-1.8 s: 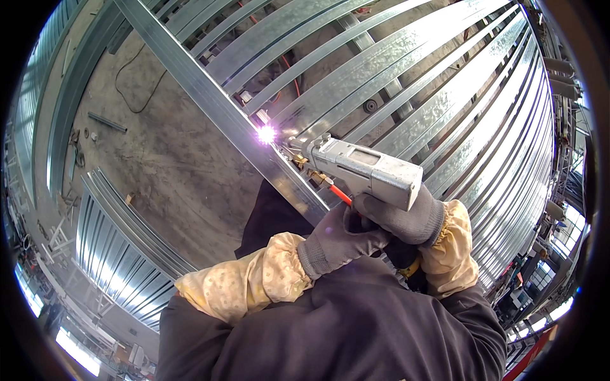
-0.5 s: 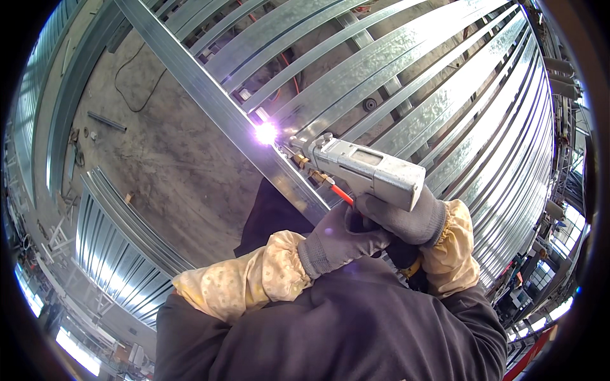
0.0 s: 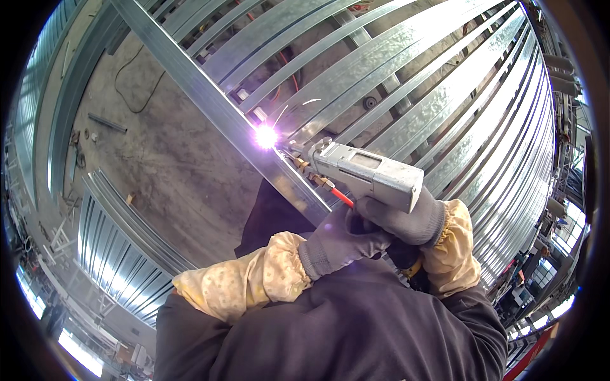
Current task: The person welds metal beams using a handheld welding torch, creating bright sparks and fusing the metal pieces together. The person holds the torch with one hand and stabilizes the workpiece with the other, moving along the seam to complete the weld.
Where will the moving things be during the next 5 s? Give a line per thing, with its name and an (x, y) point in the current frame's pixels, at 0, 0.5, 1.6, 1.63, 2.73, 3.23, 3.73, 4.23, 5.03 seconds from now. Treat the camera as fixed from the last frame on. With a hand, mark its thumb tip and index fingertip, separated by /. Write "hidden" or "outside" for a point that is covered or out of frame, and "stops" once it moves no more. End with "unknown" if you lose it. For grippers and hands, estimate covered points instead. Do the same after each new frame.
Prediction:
silver handheld laser welding torch: (364, 172) (366, 174) (371, 179) (371, 180) (376, 185) (377, 186) (380, 188) stops
left hand: (390, 238)/(386, 219) (389, 239)/(387, 221) (393, 241)/(390, 228) (394, 241)/(390, 228) (395, 249)/(393, 233) (395, 250)/(394, 237) (396, 250)/(396, 238) (398, 252)/(395, 239) (397, 255)/(395, 235)
right hand: (365, 207)/(349, 176) (368, 210)/(354, 169) (374, 212)/(359, 186) (374, 211)/(359, 186) (379, 218)/(363, 190) (380, 220)/(366, 194) (383, 220)/(369, 201) stops

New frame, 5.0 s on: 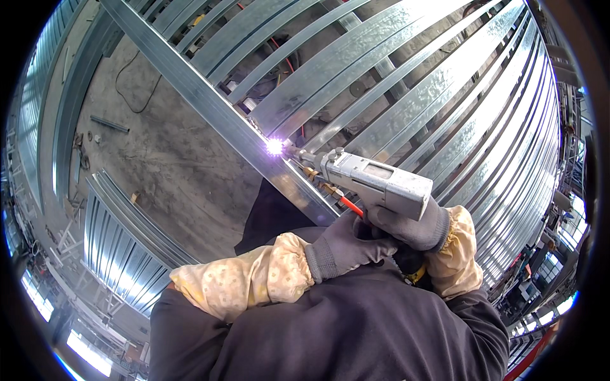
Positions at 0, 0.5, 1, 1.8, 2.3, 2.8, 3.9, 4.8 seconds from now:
right hand: (376, 214)/(362, 188) (376, 216)/(362, 191) (376, 216)/(362, 188) (377, 214)/(362, 185) (378, 218)/(364, 186) (380, 220)/(366, 191) (372, 223)/(359, 182) (369, 223)/(359, 173)

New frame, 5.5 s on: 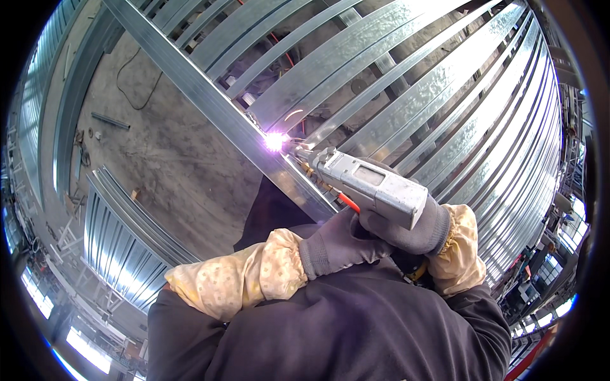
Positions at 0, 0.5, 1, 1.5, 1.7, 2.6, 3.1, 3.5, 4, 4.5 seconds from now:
silver handheld laser welding torch: (368, 185) (368, 185) (370, 185) (370, 184) (372, 184) (367, 154) (366, 154) (364, 155) (394, 165) (381, 172)
left hand: (392, 247)/(395, 230) (390, 248)/(392, 233) (391, 249)/(394, 227) (393, 249)/(396, 227) (390, 251)/(396, 224) (391, 220)/(388, 208) (393, 217)/(390, 207) (388, 218)/(385, 205) (406, 228)/(400, 206) (399, 230)/(394, 218)
right hand: (368, 221)/(357, 171) (367, 222)/(354, 177) (368, 222)/(355, 178) (369, 221)/(357, 178) (371, 221)/(359, 181) (371, 185)/(358, 161) (370, 188)/(359, 172) (370, 188)/(356, 165) (401, 198)/(388, 180) (388, 202)/(375, 184)

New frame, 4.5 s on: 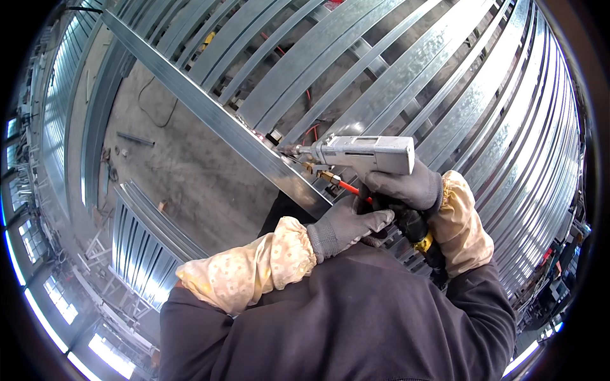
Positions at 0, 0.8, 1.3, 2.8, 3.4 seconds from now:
silver handheld laser welding torch: (364, 154) (364, 153) (366, 156) (412, 154) (541, 190)
left hand: (391, 213)/(389, 203) (392, 211)/(390, 206) (394, 213)/(390, 207) (399, 239)/(402, 213) (362, 245)/(366, 222)
right hand: (369, 181)/(359, 167) (371, 179)/(358, 165) (373, 180)/(362, 164) (423, 183)/(407, 160) (540, 237)/(517, 213)

